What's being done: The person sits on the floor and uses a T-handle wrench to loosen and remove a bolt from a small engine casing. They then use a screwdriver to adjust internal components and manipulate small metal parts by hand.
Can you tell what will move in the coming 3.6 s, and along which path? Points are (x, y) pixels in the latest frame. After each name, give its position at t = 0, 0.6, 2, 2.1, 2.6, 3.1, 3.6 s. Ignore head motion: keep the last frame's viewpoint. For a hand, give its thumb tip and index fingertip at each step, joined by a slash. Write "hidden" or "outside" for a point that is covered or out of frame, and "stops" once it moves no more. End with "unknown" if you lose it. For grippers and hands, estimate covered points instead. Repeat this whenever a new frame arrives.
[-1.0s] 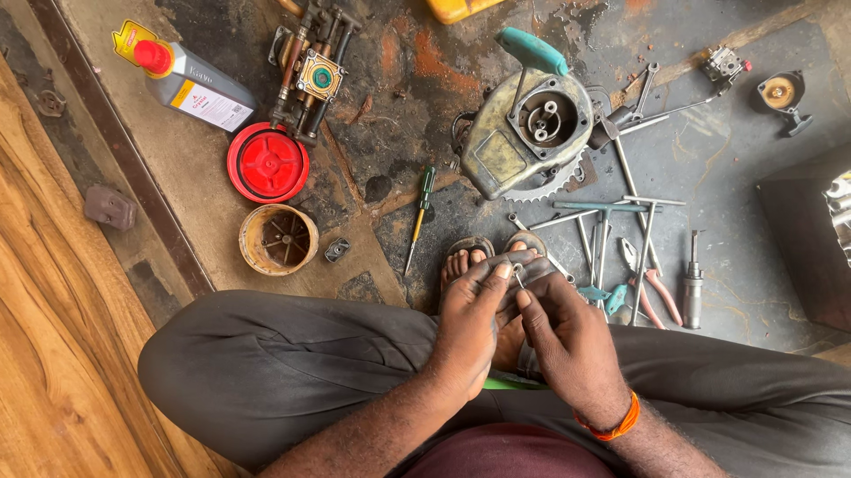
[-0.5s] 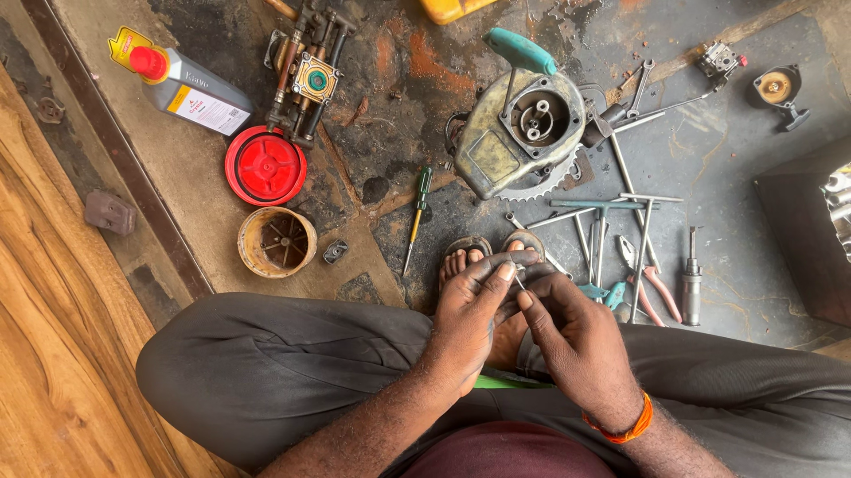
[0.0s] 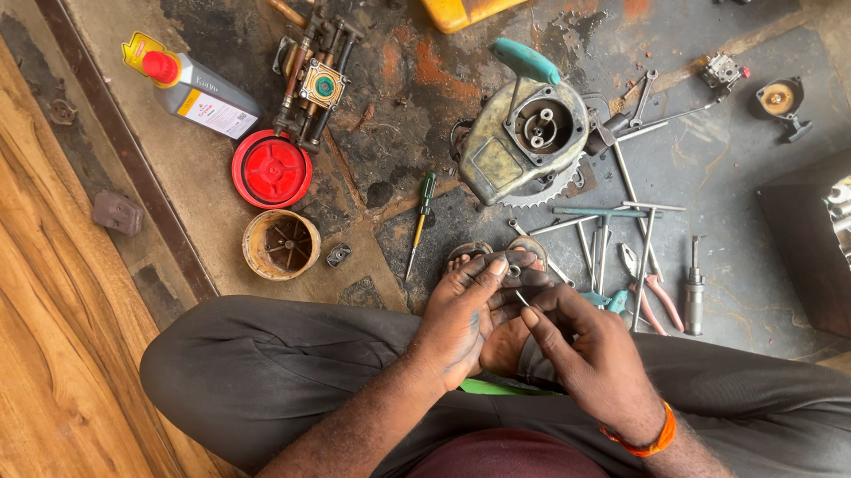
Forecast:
thin metal pin: (523, 299) (533, 294) (527, 284) (527, 283) (523, 282) (514, 282) (515, 280)
left hand: (498, 264)/(527, 261) (496, 267)/(516, 266) (516, 282)/(534, 273) (519, 282)/(533, 273) (515, 278)/(532, 270) (503, 274)/(521, 268) (479, 258)/(510, 255)
right hand: (529, 320)/(534, 319) (538, 317)/(544, 311) (524, 295)/(543, 306) (524, 295)/(543, 307) (523, 297)/(541, 304) (516, 295)/(530, 302) (520, 294)/(535, 294)

